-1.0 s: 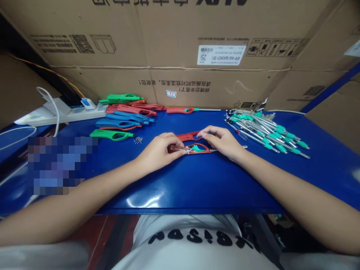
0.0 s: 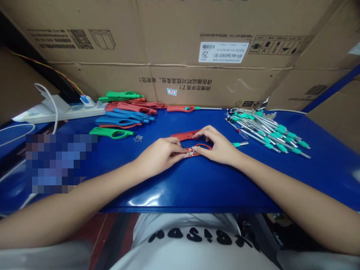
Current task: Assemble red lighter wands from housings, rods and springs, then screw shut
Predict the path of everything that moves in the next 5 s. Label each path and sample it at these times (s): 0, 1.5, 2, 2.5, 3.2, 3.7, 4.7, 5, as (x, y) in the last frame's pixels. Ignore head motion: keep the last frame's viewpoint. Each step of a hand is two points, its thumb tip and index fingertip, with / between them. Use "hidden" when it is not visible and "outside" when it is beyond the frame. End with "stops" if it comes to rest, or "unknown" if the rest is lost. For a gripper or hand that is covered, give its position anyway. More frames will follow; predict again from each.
red housing cover half: (186, 136) (186, 136) (186, 136) (186, 136) (188, 136) (190, 134) (190, 151) (190, 151)
metal rod with teal collar: (238, 145) (238, 144) (236, 144) (228, 147) (217, 152) (224, 153) hidden hidden
left hand: (188, 155)/(191, 154) (182, 158)/(183, 161) (187, 160)/(185, 160) (185, 157)/(183, 157) (180, 143)/(178, 134) (176, 133)/(179, 132) (181, 159)/(186, 149) (181, 160)/(185, 149)
right hand: (194, 148)/(194, 139) (198, 146)/(194, 140) (192, 153)/(193, 142) (206, 149)/(206, 149) (217, 151)/(217, 150) (209, 139)/(207, 130) (199, 157)/(197, 148) (198, 158)/(196, 149)

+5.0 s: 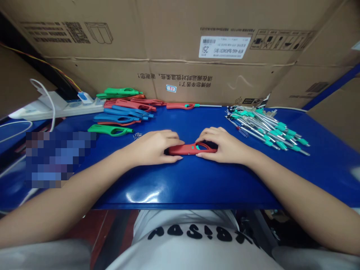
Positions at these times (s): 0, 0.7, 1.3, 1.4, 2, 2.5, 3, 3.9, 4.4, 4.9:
red lighter housing with teal trigger: (191, 153) (190, 153) (191, 145) (191, 142) (190, 137) (189, 142) (189, 140) (184, 136) (184, 143) (185, 145)
red housing cover half: (190, 149) (189, 148) (191, 142) (191, 140) (190, 134) (189, 140) (189, 138) (184, 135) (184, 142) (185, 144)
metal rod with teal collar: hidden hidden hidden hidden hidden hidden hidden (211, 133) (205, 142) (204, 144)
left hand: (180, 157)/(185, 146) (182, 155)/(183, 148) (185, 147)/(182, 145) (184, 144)/(181, 142) (184, 139)/(180, 142) (188, 147)/(185, 143) (184, 145)/(184, 139) (181, 142)/(182, 136) (184, 147)/(186, 143) (185, 150)/(188, 144)
right hand: (198, 156)/(196, 146) (197, 156)/(196, 146) (200, 146)/(204, 145) (200, 145)/(201, 142) (203, 140)/(200, 131) (203, 141)/(202, 138) (206, 138)/(208, 139) (211, 134)/(211, 133) (204, 143)/(203, 141) (202, 146)/(204, 146)

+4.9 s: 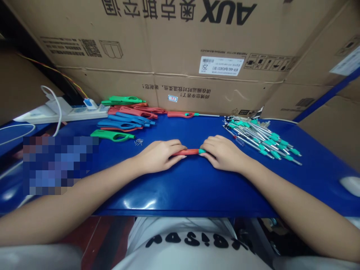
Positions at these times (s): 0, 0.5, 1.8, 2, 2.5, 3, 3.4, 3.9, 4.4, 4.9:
red lighter housing with teal trigger: (185, 152) (192, 153) (195, 159) (195, 159) (196, 157) stops
red housing cover half: (185, 151) (192, 151) (195, 158) stops
metal rod with teal collar: (202, 151) (230, 153) (227, 145) (227, 145) (218, 154) (219, 153) (219, 153) (246, 150) (245, 151) (248, 150)
small screwdriver with purple handle: (231, 132) (233, 134) (153, 136) (154, 133) (206, 125) (205, 124) (205, 125) (196, 136) (190, 139) (197, 131)
left hand: (185, 157)/(188, 151) (182, 157)/(187, 147) (185, 171)/(198, 162) (185, 170)/(198, 162) (192, 159)/(194, 146) (187, 146)/(185, 145) (187, 148)/(185, 150) (186, 157)/(185, 160) (188, 162)/(187, 163) (189, 162)/(190, 152)
right hand: (201, 153)/(203, 153) (229, 141)/(230, 139) (157, 132)/(159, 132) (160, 130)/(163, 129) (213, 108)/(213, 117) (215, 107)/(213, 118) (215, 106)/(213, 117) (198, 127)/(194, 128) (191, 144)/(177, 123) (197, 132)/(192, 109)

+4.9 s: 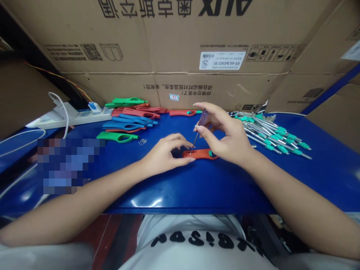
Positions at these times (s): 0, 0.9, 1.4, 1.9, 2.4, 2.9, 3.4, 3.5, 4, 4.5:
small screwdriver with purple handle: (199, 127) (198, 129) (196, 132) (194, 136) (191, 139) (190, 141) (194, 140) (193, 139) (191, 138) (195, 136)
left hand: (193, 160)/(194, 149) (193, 155)/(193, 154) (188, 164)/(195, 152) (190, 165)/(192, 158) stops
right hand: (199, 129)/(194, 106) (197, 131)/(193, 109) (195, 134)/(189, 113) (192, 138)/(185, 119) (193, 141)/(180, 122) (191, 141)/(177, 123) (188, 140)/(183, 126) (189, 139)/(182, 124) (190, 138)/(181, 123) (188, 138)/(187, 131)

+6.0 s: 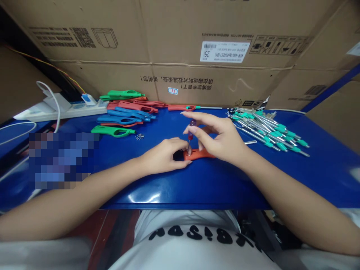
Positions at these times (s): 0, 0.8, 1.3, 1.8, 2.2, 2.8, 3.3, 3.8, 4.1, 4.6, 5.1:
red lighter housing with teal trigger: (196, 154) (196, 154) (196, 154) (196, 154) (196, 154) (193, 155) (192, 156) (192, 155) (191, 155) (189, 146) (183, 117)
red housing cover half: (196, 154) (196, 153) (196, 153) (196, 153) (196, 154) (193, 154) (192, 155) (192, 155) (191, 154) (189, 145) (183, 116)
metal rod with teal collar: (250, 143) (250, 143) (250, 143) (250, 143) (249, 143) (243, 135) hidden hidden hidden (225, 145) (211, 117)
small screwdriver with purple handle: (191, 135) (194, 134) (195, 135) (192, 137) (192, 139) (186, 139) (189, 139) (211, 129) (222, 123) (237, 115) (233, 119)
left hand: (190, 162)/(188, 157) (189, 162)/(189, 157) (189, 162)/(189, 157) (189, 162)/(189, 157) (190, 161)/(188, 156) (191, 161)/(187, 156) (192, 161)/(189, 157) (192, 160)/(191, 158) (192, 160)/(189, 158) (175, 147)/(179, 143) (173, 120)/(176, 118)
right hand: (191, 129)/(182, 116) (189, 133)/(184, 124) (190, 131)/(186, 128) (193, 130)/(183, 124) (189, 133)/(183, 130) (189, 138)/(176, 129) (186, 140)/(178, 128) (188, 143)/(182, 142) (185, 141)/(187, 142) (238, 110)/(237, 113) (237, 125)/(235, 126)

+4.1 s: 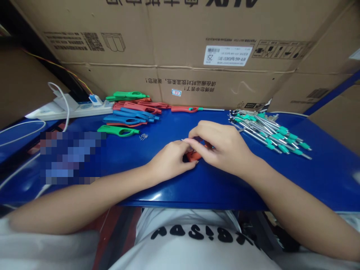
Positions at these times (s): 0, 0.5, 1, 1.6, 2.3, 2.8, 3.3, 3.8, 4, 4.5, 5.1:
red lighter housing with teal trigger: (193, 155) (191, 146) (186, 118) (187, 113) (185, 112) stops
red housing cover half: (193, 154) (191, 146) (186, 118) (187, 112) (184, 112) stops
metal rod with teal collar: hidden (227, 147) (213, 119) (215, 114) stops
small screwdriver with purple handle: (224, 125) (239, 118) (235, 122) (234, 124) (235, 124) (233, 121) (232, 123) (231, 124) (231, 124) hidden hidden
green housing cover half: (129, 94) (129, 94) (129, 94) (129, 94) (129, 94) (129, 94) (117, 95) (128, 97) (125, 93) (181, 130) (201, 133)
green lighter housing with mechanism: hidden hidden hidden hidden hidden hidden hidden (109, 98) (109, 98) (109, 98) (128, 101)
left hand: (194, 161)/(192, 159) (178, 148)/(182, 144) (176, 121)/(179, 120) (179, 117)/(181, 113) (170, 109)/(170, 107) (147, 101)/(145, 94) (132, 103)/(130, 96) (142, 105)/(144, 100) (142, 103)/(144, 100) (194, 144)/(199, 138) (150, 103)/(147, 100)
right hand: (189, 141)/(191, 143) (240, 112)/(239, 116) (239, 127)/(237, 129) (237, 131)/(240, 134) (238, 129)/(244, 132) (229, 126)/(231, 125) (229, 127)/(229, 126) (229, 127)/(228, 126) (229, 127)/(228, 126) (205, 150)/(203, 137) (217, 131)/(220, 137)

